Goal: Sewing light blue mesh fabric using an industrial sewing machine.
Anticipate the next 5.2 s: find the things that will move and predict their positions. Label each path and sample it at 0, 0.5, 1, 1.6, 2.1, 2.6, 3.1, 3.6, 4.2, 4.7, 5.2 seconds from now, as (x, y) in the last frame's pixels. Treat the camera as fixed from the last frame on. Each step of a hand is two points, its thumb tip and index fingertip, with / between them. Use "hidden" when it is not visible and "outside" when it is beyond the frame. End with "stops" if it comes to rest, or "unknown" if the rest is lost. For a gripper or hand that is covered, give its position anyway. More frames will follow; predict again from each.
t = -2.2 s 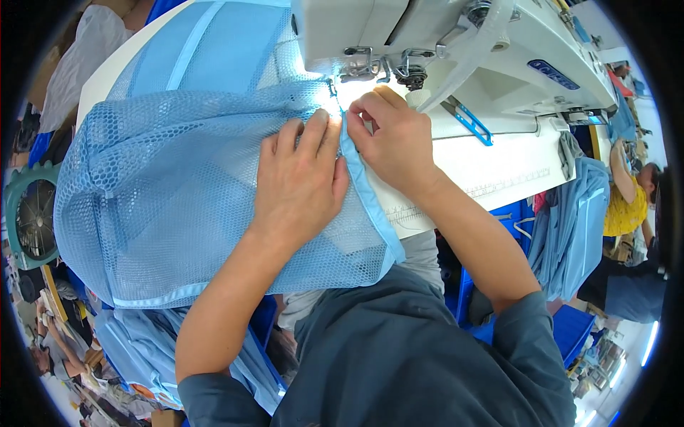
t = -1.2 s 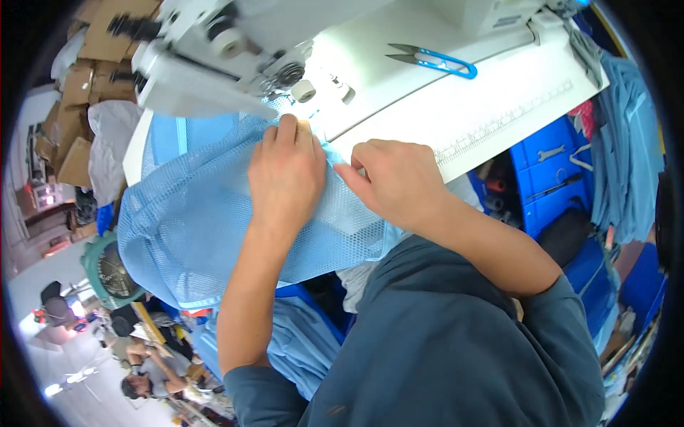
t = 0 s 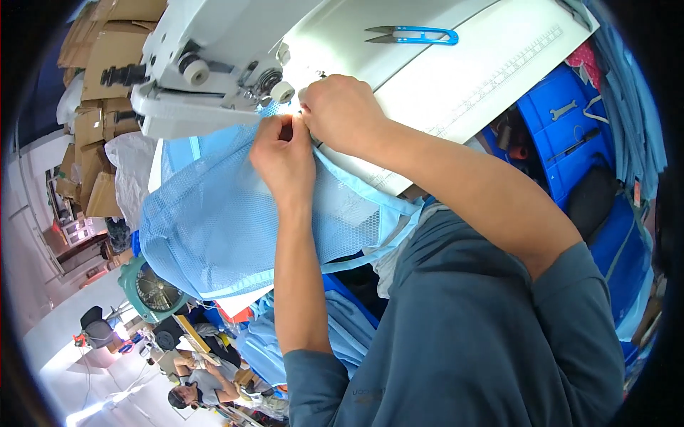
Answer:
light blue mesh bag: (240, 208) (232, 211) (242, 197) (240, 196) (250, 202) (248, 205) (241, 203) (257, 172) (245, 213) (237, 211) (246, 214)
blue thread snips: (415, 35) (415, 35) (415, 35) (415, 35) (415, 35) (415, 35) (415, 35) (415, 35) (405, 39) (410, 41) (343, 124)
left hand: (298, 119)/(296, 122) (303, 110)/(299, 112) (325, 129)/(312, 120) (332, 155)/(316, 130) (342, 149)/(320, 121) (321, 140)/(307, 116) (320, 142)/(312, 119) (290, 154)/(287, 134) (305, 148)/(297, 125) (316, 141)/(308, 118) (304, 144)/(302, 122)
right hand: (308, 114)/(314, 110) (302, 102)/(314, 110) (317, 99)/(318, 78) (320, 112)/(324, 106) (317, 113)/(323, 109) (332, 128)/(329, 118) (380, 199)/(383, 184) (303, 226)/(306, 217) (411, 43)/(407, 29) (427, 43)/(425, 36) (367, 147)/(371, 137)

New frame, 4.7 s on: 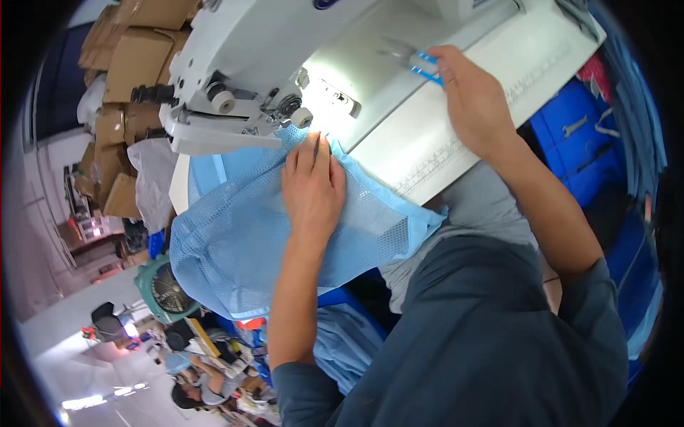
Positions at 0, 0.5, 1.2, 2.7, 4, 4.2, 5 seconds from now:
blue thread snips: (423, 65) (363, 145) hidden (349, 137) (353, 137) (350, 134) (424, 42)
left hand: (333, 161)/(326, 139) (321, 164)/(320, 142) (325, 178)/(311, 150) (315, 177)/(315, 148) (316, 179)/(313, 148) (317, 177)/(313, 146) (334, 170)/(327, 137)
right hand: (438, 68)/(436, 61) (381, 169)/(385, 160) (357, 194)/(357, 170) (368, 173)/(365, 146) (364, 176)/(362, 148) (364, 176)/(360, 145) (411, 77)/(397, 54)

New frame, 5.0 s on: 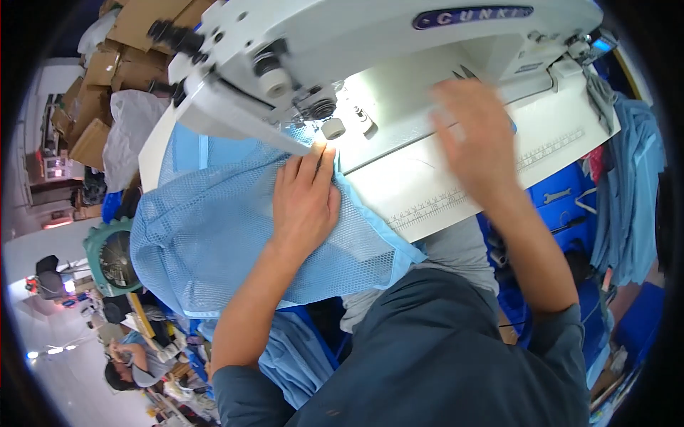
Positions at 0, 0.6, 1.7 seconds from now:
left hand: (326, 185)/(330, 149) (332, 193)/(329, 166) (330, 186)/(324, 153)
right hand: (438, 118)/(435, 93) (360, 164)/(334, 145) (358, 167)/(341, 146)

